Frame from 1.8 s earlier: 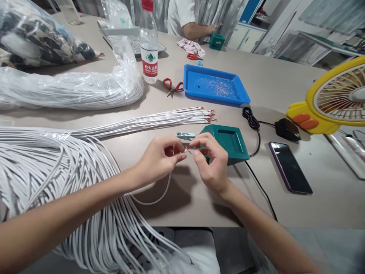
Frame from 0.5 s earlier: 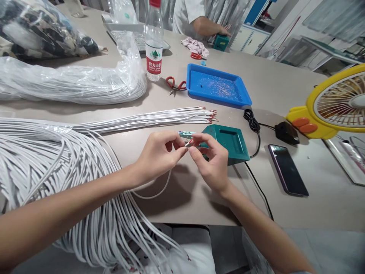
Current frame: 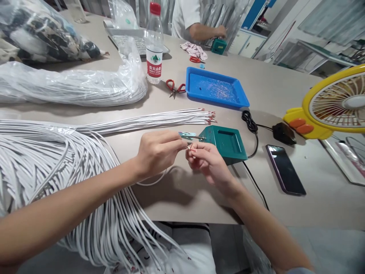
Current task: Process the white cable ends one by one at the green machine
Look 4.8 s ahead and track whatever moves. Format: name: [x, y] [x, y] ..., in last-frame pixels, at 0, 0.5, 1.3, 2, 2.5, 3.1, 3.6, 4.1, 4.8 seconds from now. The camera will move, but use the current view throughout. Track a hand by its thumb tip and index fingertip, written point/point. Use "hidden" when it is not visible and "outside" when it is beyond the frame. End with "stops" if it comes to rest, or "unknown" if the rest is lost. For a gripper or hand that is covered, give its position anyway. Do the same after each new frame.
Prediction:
white cable: [159, 180] [165, 190] [165, 190] [170, 195] [168, 191] [158, 195] [158, 182] [162, 180] [164, 182]
left hand: [182, 142]/[186, 148] [193, 146]/[189, 149] [193, 152]/[188, 155] [196, 156]/[192, 162] [188, 145]/[186, 149] [189, 152]/[185, 156] [180, 141]/[183, 146] [178, 138]/[180, 129] [178, 142]/[181, 133]
right hand: [189, 149]/[194, 157] [200, 142]/[191, 137] [203, 141]/[194, 143] [197, 148]/[197, 155] [196, 142]/[193, 140] [194, 147]/[188, 146] [186, 147]/[188, 156] [191, 140]/[194, 137] [191, 140]/[193, 140]

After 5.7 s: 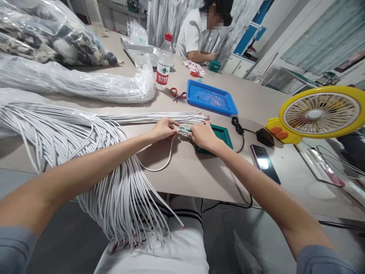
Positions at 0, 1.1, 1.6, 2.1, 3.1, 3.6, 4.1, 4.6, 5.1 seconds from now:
white cable: hidden hidden hidden hidden [163, 116] [182, 175] [175, 167] [173, 165] [172, 165]
left hand: [179, 133]/[181, 128] [210, 154]/[209, 155] outside unknown
right hand: [189, 133]/[192, 134] [180, 150]/[173, 151] [183, 148]/[174, 148] [183, 147]/[174, 146] [179, 153]/[172, 152] [186, 145]/[179, 148] [198, 133]/[192, 134] [198, 136]/[196, 141] [201, 140]/[200, 142]

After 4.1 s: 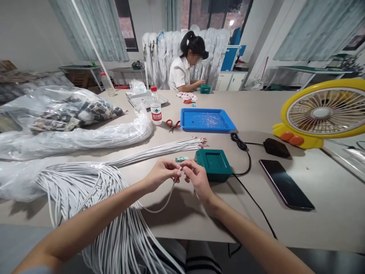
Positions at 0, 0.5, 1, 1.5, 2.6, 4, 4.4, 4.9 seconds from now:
left hand: [184, 173]/[182, 174] [184, 173]/[180, 182] [185, 174]/[181, 183] [183, 172]/[182, 176] [184, 173]/[180, 177] [185, 172]/[180, 176] [183, 171]/[180, 175] [183, 171]/[181, 179]
right hand: [183, 166]/[179, 167] [181, 170]/[181, 174] [185, 173]/[185, 175] [189, 170]/[187, 165] [184, 170]/[182, 167] [181, 168]/[184, 173] [184, 167]/[181, 168] [184, 169]/[184, 174]

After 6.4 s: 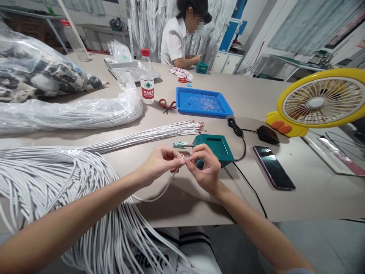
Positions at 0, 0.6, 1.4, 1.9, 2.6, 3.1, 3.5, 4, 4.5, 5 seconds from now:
left hand: [189, 161]/[182, 166] [188, 160]/[183, 166] [187, 160]/[181, 165] [186, 159]/[180, 165] [186, 158]/[182, 164] [187, 160]/[182, 165] [183, 160]/[183, 164] [184, 154]/[182, 159] [187, 158]/[185, 163] [185, 155]/[183, 160]
right hand: [187, 160]/[189, 161] [183, 161]/[186, 150] [182, 162]/[187, 155] [182, 160]/[184, 153] [188, 158]/[186, 149] [188, 158]/[186, 155] [188, 158]/[185, 154] [191, 159]/[186, 157] [185, 155]/[185, 156] [190, 153]/[186, 155]

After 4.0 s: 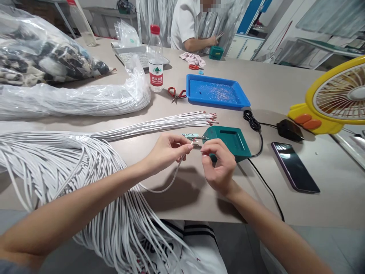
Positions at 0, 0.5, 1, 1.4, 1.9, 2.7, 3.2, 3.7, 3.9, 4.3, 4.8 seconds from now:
white cable: [168, 186] [170, 187] [168, 189] [169, 189] [168, 187] [165, 184] [171, 192] [175, 190] [170, 189] [166, 179] [169, 177]
left hand: [196, 147]/[194, 152] [200, 152]/[197, 157] [198, 148]/[195, 153] [199, 152]/[195, 159] [199, 153]/[195, 157] [189, 151]/[192, 156] [196, 154]/[188, 158] [201, 157]/[196, 163] [196, 156]/[194, 161] [179, 136]/[182, 133] [181, 140]/[185, 132]
right hand: [203, 153]/[198, 151] [197, 148]/[197, 149] [203, 146]/[198, 148] [206, 143]/[197, 151] [204, 143]/[195, 151] [196, 153]/[199, 159] [202, 151]/[195, 141] [201, 151]/[195, 154] [197, 151]/[198, 155] [197, 149]/[193, 146] [195, 142]/[193, 136]

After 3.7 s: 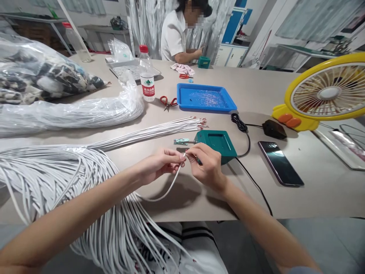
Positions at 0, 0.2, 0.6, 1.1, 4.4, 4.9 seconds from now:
white cable: [167, 192] [162, 191] [161, 183] [164, 181] hidden hidden
left hand: [188, 160]/[185, 165] [184, 159]/[183, 163] [170, 142]/[173, 139] [173, 145]/[176, 138] outside [156, 135]/[156, 140]
right hand: [189, 154]/[184, 157] [185, 154]/[186, 158] [185, 152]/[182, 150] [186, 146]/[184, 141] [176, 157]/[169, 160] [177, 158]/[169, 161]

